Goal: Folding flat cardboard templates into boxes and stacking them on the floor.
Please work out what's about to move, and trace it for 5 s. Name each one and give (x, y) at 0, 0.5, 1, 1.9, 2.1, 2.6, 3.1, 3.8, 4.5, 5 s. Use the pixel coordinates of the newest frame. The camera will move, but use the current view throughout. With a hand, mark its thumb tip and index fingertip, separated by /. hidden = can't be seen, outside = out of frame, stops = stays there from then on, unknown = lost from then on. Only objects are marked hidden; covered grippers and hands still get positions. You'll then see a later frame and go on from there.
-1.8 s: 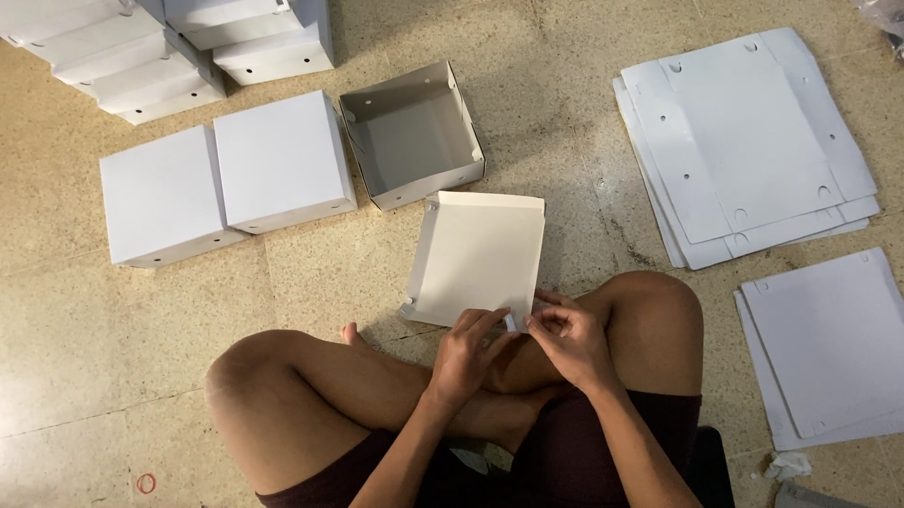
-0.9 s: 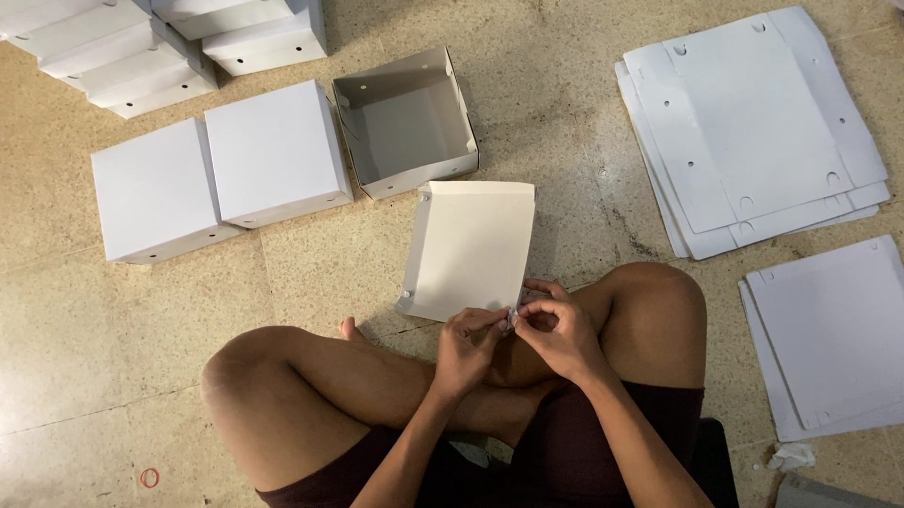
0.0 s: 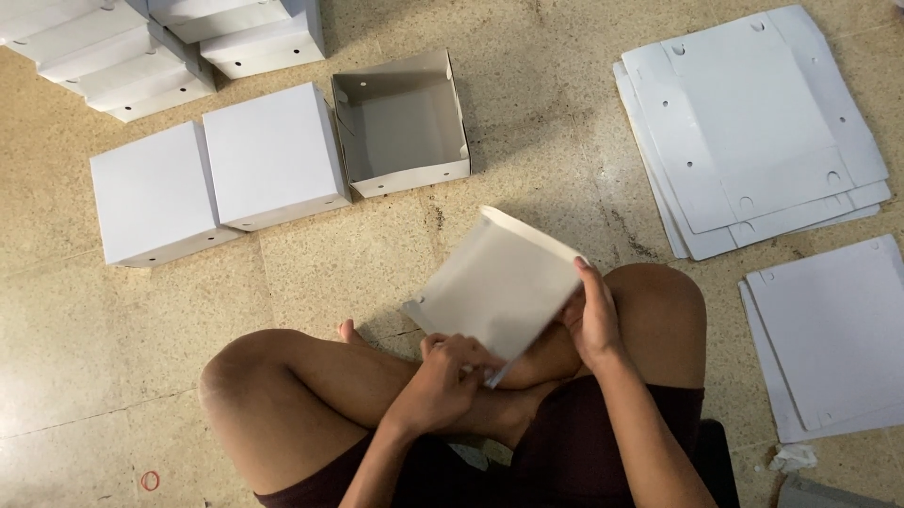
white cardboard box lid: (497, 291) (470, 292) (482, 339) (483, 340) (484, 339) (484, 337) (484, 340) (438, 252) (419, 263) (422, 260)
left hand: (478, 373)/(501, 369) (385, 280)/(366, 257) (372, 288)/(399, 269) (380, 280)/(402, 266) (385, 282)/(407, 266) (389, 277)/(409, 259) (374, 265)/(399, 262) (489, 325)/(482, 282) (479, 312)/(476, 310) (480, 311)/(485, 305)
right hand: (576, 271)/(561, 256) (561, 286)/(557, 256) (529, 252)/(523, 218) (520, 248)/(524, 243) (520, 247)/(527, 245) (519, 243)/(522, 237) (537, 234)/(519, 232) (505, 284)/(522, 279) (497, 299)/(496, 301) (493, 305)/(494, 304)

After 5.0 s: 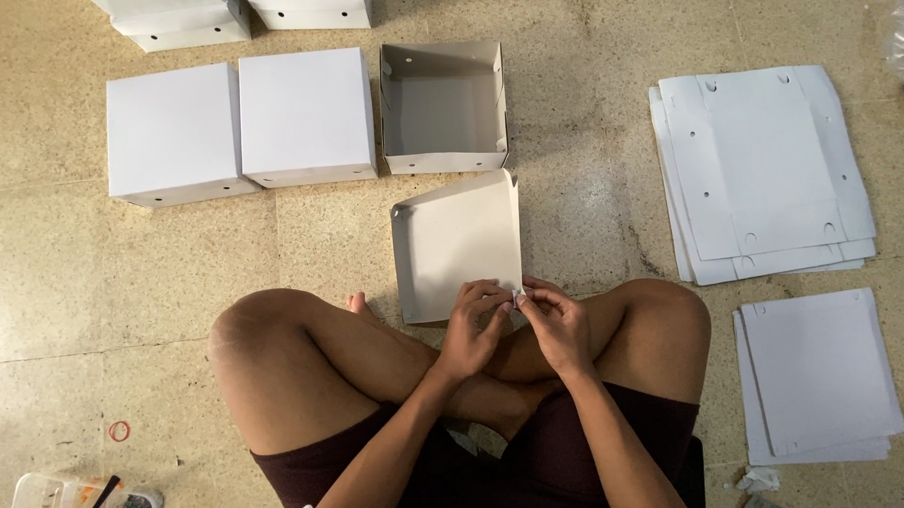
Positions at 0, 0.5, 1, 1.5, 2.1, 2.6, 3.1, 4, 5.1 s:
white cardboard box lid: (458, 247) (451, 245) (479, 288) (478, 291) (491, 293) (492, 293) (491, 294) (492, 264) (502, 263)
left hand: (511, 304)/(516, 299) (511, 301)/(512, 300) (518, 345)/(518, 348) (547, 232)/(540, 245) (543, 259)/(542, 251) (542, 261)/(547, 256) (534, 252)/(535, 245) (543, 332)/(548, 323) (437, 297)/(438, 297)
right hand: (521, 302)/(520, 300) (517, 311)/(514, 305) (543, 262)/(552, 247) (548, 269)/(551, 254) (560, 261)/(560, 257) (559, 260)/(561, 258) (547, 269)/(546, 246) (564, 274)/(572, 247) (582, 257)/(570, 241)

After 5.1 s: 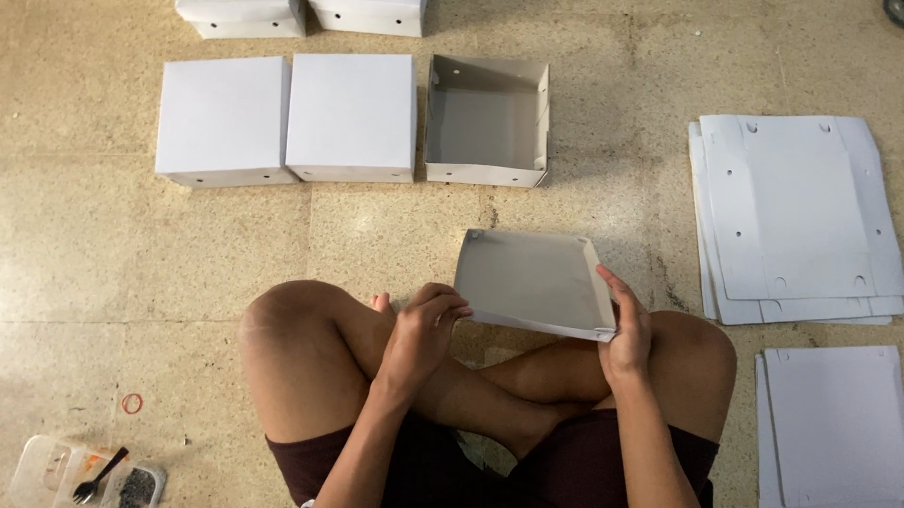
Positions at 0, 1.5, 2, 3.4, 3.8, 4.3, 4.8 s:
white cardboard box lid: (534, 284) (525, 255) (481, 378) (517, 391) (515, 393) (513, 399) (514, 377)
left hand: (468, 309)/(468, 310) (457, 297)/(444, 284) (500, 294)/(499, 259) (579, 318)/(581, 311) (581, 308)/(582, 307) (577, 310)/(578, 311) (456, 293)/(452, 247)
right hand: (613, 288)/(602, 271) (569, 331)/(575, 332) (573, 444)/(576, 437) (598, 317)/(590, 306) (601, 334)/(597, 306) (599, 325)/(586, 311) (632, 321)/(619, 309)

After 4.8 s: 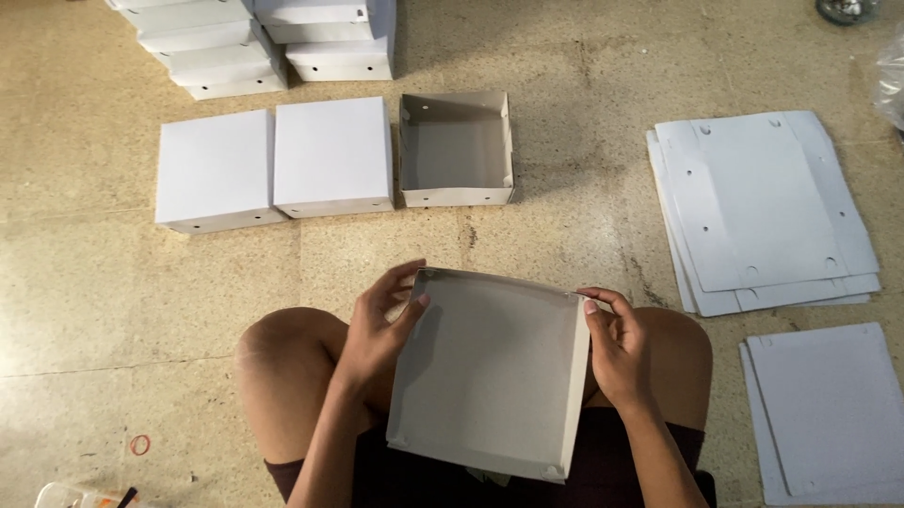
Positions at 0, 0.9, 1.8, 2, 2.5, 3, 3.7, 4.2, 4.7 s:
white cardboard box lid: (490, 373) (482, 405) (606, 227) (603, 126) (482, 124) (479, 227) (493, 214) (502, 225) (500, 227)
white cardboard box base: (456, 150) (456, 150) (462, 158) (476, 189) (458, 228) (457, 271) (487, 258) (496, 262) (496, 260)
left hand: (428, 299)/(421, 258) (397, 304)/(418, 306) (442, 225)/(452, 213) (453, 250)/(461, 233) (452, 298)/(460, 291) (461, 304)/(460, 304) (450, 291)/(442, 250) (481, 312)/(432, 239) (467, 307)/(441, 246)
right hand: (593, 309)/(582, 299) (567, 320)/(551, 315) (713, 226)/(702, 214) (675, 172)/(685, 144) (543, 163)/(553, 141) (530, 300)/(524, 269) (528, 268)/(541, 257) (565, 263)/(558, 259) (555, 255)/(561, 260)

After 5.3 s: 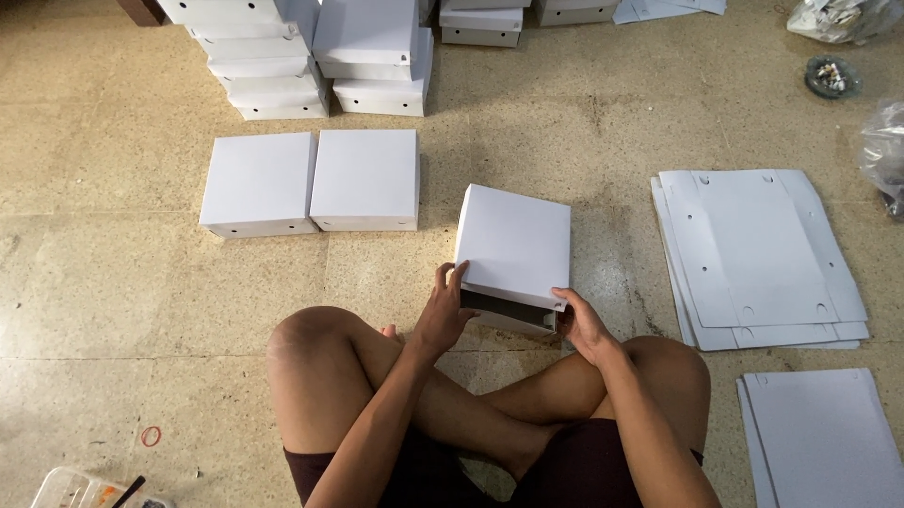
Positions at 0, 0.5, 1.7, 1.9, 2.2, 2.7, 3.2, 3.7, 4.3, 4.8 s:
white cardboard box lid: (514, 244) (532, 238) (479, 262) (484, 269) (482, 298) (457, 299) (442, 295) (462, 271) (464, 292) (464, 320)
white cardboard box base: (511, 275) (553, 266) (512, 267) (520, 276) (513, 291) (495, 296) (487, 298) (503, 272) (495, 295) (501, 323)
left hand: (477, 314)/(465, 264) (508, 315)/(473, 266) (479, 325)/(467, 299) (467, 324)/(468, 283) (469, 322)/(440, 261) (460, 310)/(452, 274) (448, 299)/(439, 274) (446, 333)/(440, 284) (472, 321)/(456, 263) (479, 313)/(451, 262)
right hand: (554, 285)/(554, 291) (538, 303)/(586, 273) (520, 337)/(531, 292) (553, 330)/(535, 293) (526, 331)/(557, 287) (487, 321)/(504, 274) (483, 312)/(498, 278) (526, 319)/(545, 286) (513, 302)/(531, 256) (521, 295)/(530, 261)

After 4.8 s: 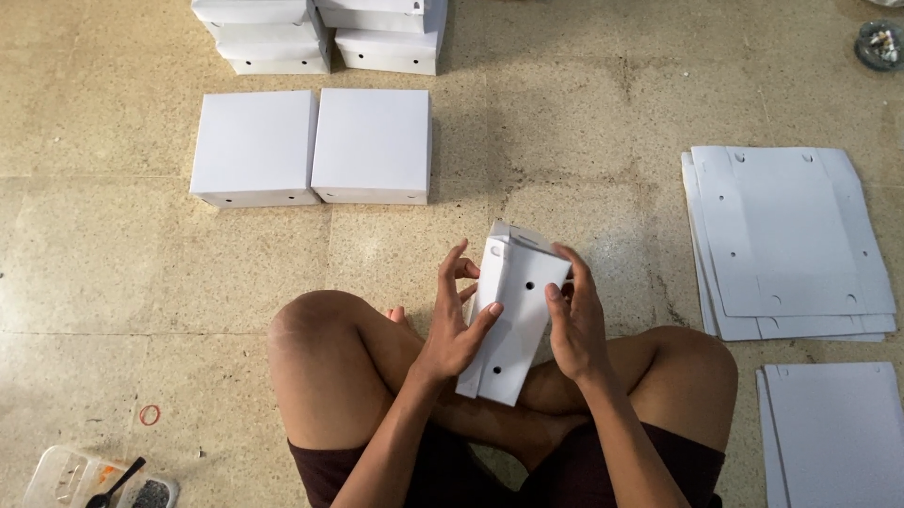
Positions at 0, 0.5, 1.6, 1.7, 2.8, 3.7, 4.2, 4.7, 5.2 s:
white cardboard box lid: (484, 310) (506, 232) (505, 222) (509, 212) (463, 138) (490, 127) stops
white cardboard box base: (525, 316) (540, 239) (501, 238) (505, 228) (462, 156) (488, 144) stops
closed white cardboard box: (254, 147) (254, 147) (254, 147) (254, 147) (243, 139) hidden hidden hidden (359, 124)
flat white cardboard template: (791, 230) (791, 230) (791, 230) (791, 230) (791, 230) (791, 230) (795, 217) (805, 221) (818, 217)
left hand: (502, 304)/(471, 246) (502, 308)/(502, 281) (403, 177)/(374, 142) (369, 152)/(334, 120) (304, 169)/(286, 148) (693, 277)/(703, 245) (707, 281)/(740, 252) (689, 294)/(732, 267) (603, 297)/(618, 268)
right hand: (549, 286)/(558, 247) (538, 312)/(531, 298) (528, 289)/(530, 260) (536, 274)/(536, 245) (496, 195)/(491, 166) (727, 262)/(759, 256) (734, 269)/(743, 259) (865, 231)/(866, 242) (746, 254)/(757, 250)

